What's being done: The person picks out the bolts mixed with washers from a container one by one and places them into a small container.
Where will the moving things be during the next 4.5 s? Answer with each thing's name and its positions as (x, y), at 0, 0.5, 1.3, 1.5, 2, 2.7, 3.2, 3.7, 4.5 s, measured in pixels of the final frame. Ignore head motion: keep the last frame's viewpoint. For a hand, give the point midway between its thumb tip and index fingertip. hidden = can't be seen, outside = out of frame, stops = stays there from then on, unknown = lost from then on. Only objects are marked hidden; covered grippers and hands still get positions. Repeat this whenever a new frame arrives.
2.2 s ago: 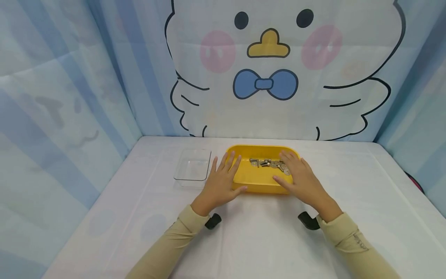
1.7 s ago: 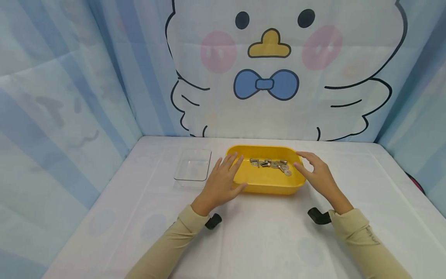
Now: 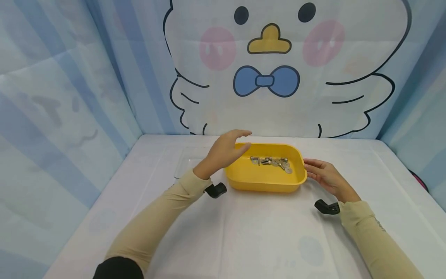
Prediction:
left hand: (252, 139) (264, 133) (282, 145) (284, 149) (286, 158) (285, 164) (283, 166) stops

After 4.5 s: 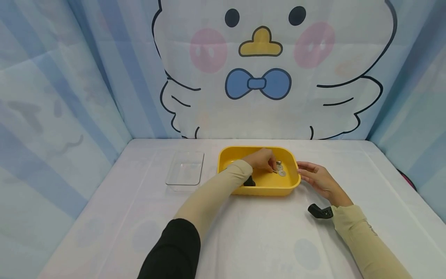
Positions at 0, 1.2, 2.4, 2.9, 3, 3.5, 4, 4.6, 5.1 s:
thin silver bolt: hidden (277, 163) (268, 152) (254, 156) (250, 155) (227, 152) (208, 156) (191, 157) (185, 158)
left hand: (275, 171) (278, 160) (269, 152) (256, 154) (252, 153) (232, 150) (213, 154) (197, 155) (190, 157)

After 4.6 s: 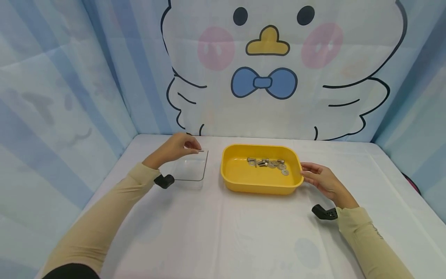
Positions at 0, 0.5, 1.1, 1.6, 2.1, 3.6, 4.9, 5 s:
thin silver bolt: (201, 151) (194, 153) (192, 158) (193, 162) (193, 179) (193, 179) hidden hidden
left hand: (202, 152) (195, 154) (192, 158) (193, 160) (194, 160) (220, 145) (260, 146) (262, 147)

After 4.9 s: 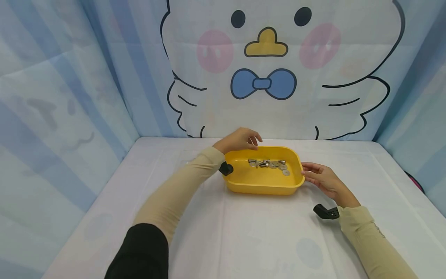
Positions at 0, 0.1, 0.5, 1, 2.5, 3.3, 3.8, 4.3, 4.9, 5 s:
left hand: (260, 147) (262, 148) (269, 154) (268, 162) (266, 169) (266, 170) (267, 171) (269, 171) (271, 167) (272, 166)

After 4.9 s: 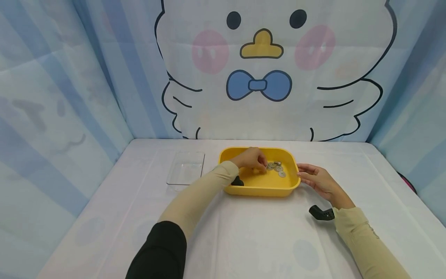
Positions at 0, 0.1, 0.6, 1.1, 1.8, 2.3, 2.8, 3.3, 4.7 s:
short thick silver bolt: (266, 170) (267, 169) (270, 163) (270, 156) (277, 152) (272, 148) (258, 145) (236, 140) (196, 152)
left hand: (267, 169) (268, 168) (270, 163) (271, 156) (277, 156) (273, 151) (258, 148) (238, 143) (199, 154)

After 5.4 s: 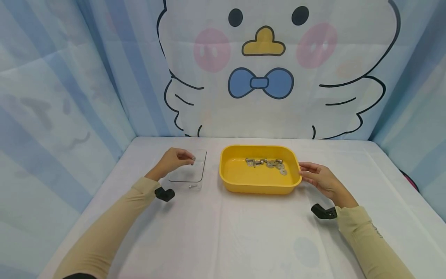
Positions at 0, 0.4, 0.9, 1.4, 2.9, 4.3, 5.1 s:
short thick silver bolt: (193, 160) (200, 177) (200, 177) (200, 177) (200, 177) hidden hidden
left hand: (196, 160) (196, 156) (197, 153) (203, 143) (253, 132) (265, 149) (266, 159)

